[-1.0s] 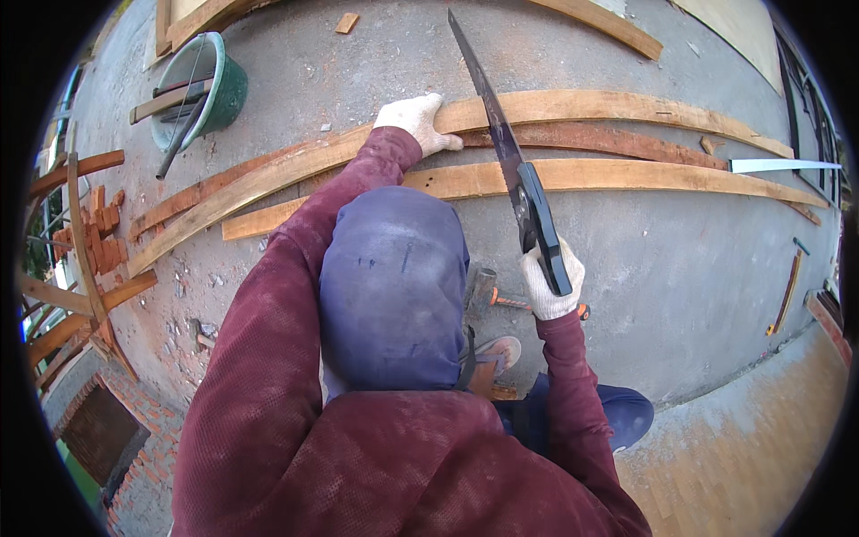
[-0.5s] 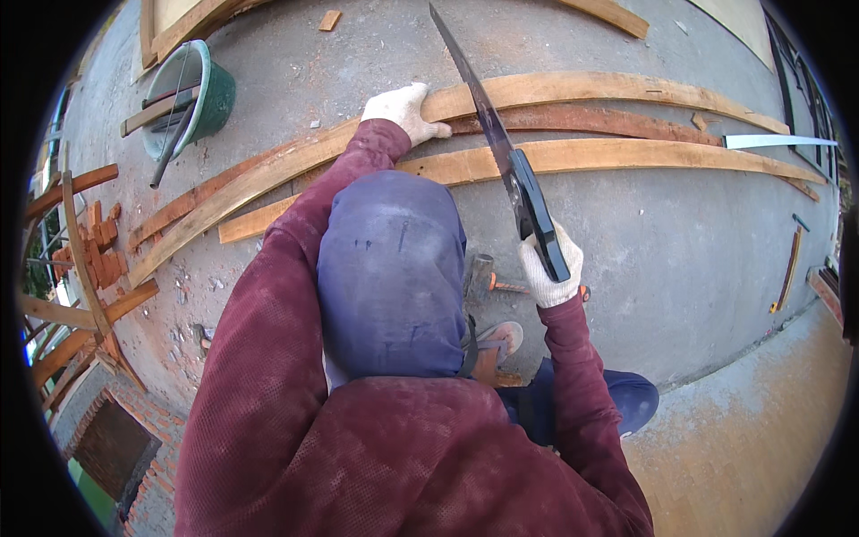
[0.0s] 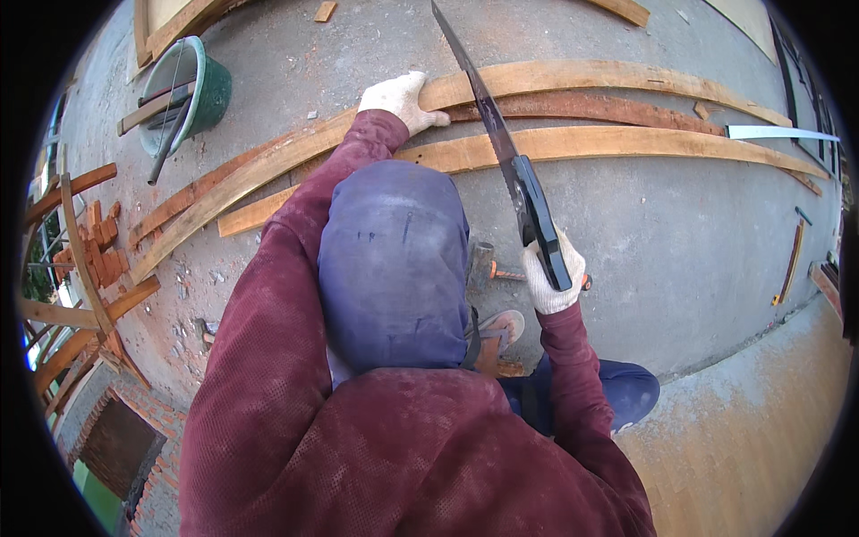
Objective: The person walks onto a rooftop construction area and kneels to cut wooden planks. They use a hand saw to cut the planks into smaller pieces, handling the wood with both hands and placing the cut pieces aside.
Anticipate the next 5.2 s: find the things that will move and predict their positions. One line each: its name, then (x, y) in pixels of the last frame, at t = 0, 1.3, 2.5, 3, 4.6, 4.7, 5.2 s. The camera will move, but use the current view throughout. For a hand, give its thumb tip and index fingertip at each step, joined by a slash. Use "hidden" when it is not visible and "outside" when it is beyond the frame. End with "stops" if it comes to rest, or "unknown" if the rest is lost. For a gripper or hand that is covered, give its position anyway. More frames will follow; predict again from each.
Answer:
hand saw with blue blade and black handle: (506, 152) (508, 167) (695, 303) (658, 259) (699, 232) stops
light wooden plank: (279, 158) (279, 158) (279, 158) (251, 100) outside stops
light wooden plank with nails: (638, 77) (638, 77) (638, 77) (638, 77) (659, 76) (649, 52) (575, 36)
left hand: (449, 118)/(420, 89) (448, 118)/(419, 87) (319, 121)/(290, 72) (254, 124)/(243, 99) (344, 25)/(343, 32) (280, 40)/(305, 48) (285, 90)/(319, 55)
right hand: (535, 262)/(541, 235) (532, 277)/(539, 248) (639, 370)/(661, 354) (577, 247)/(593, 233) (558, 83)/(548, 53) (529, 44)/(520, 24) (394, 21)/(405, 16)

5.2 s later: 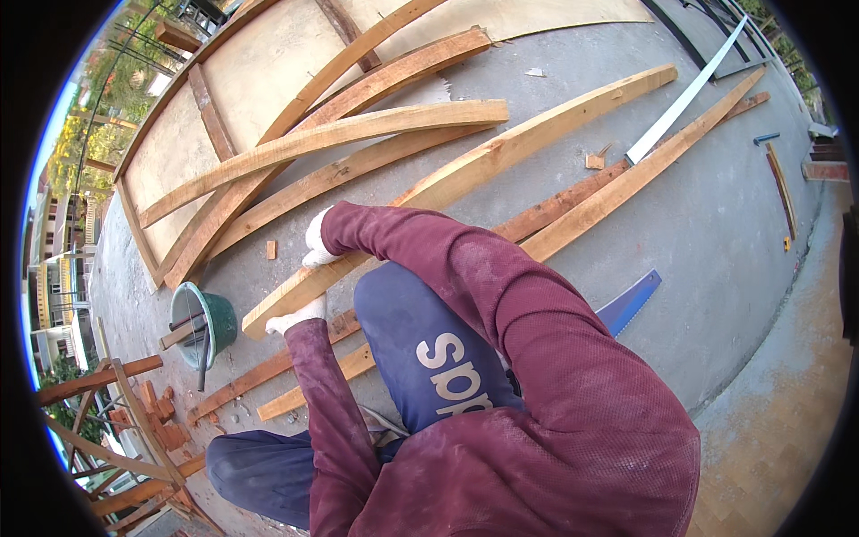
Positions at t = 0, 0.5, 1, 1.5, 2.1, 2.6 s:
light wooden plank with nails: (450, 181) (429, 213) (402, 243) (397, 252) stops
left hand: (267, 323)/(281, 288) (231, 343)/(236, 330) (255, 340)/(255, 330) (319, 306)/(296, 293) (194, 330)/(183, 312) (210, 330)/(196, 330)
right hand: (305, 268)/(315, 250) (511, 195)/(522, 182) (495, 173)/(494, 168) (491, 174)/(490, 172) (530, 246)/(533, 235) (482, 310)/(488, 296)

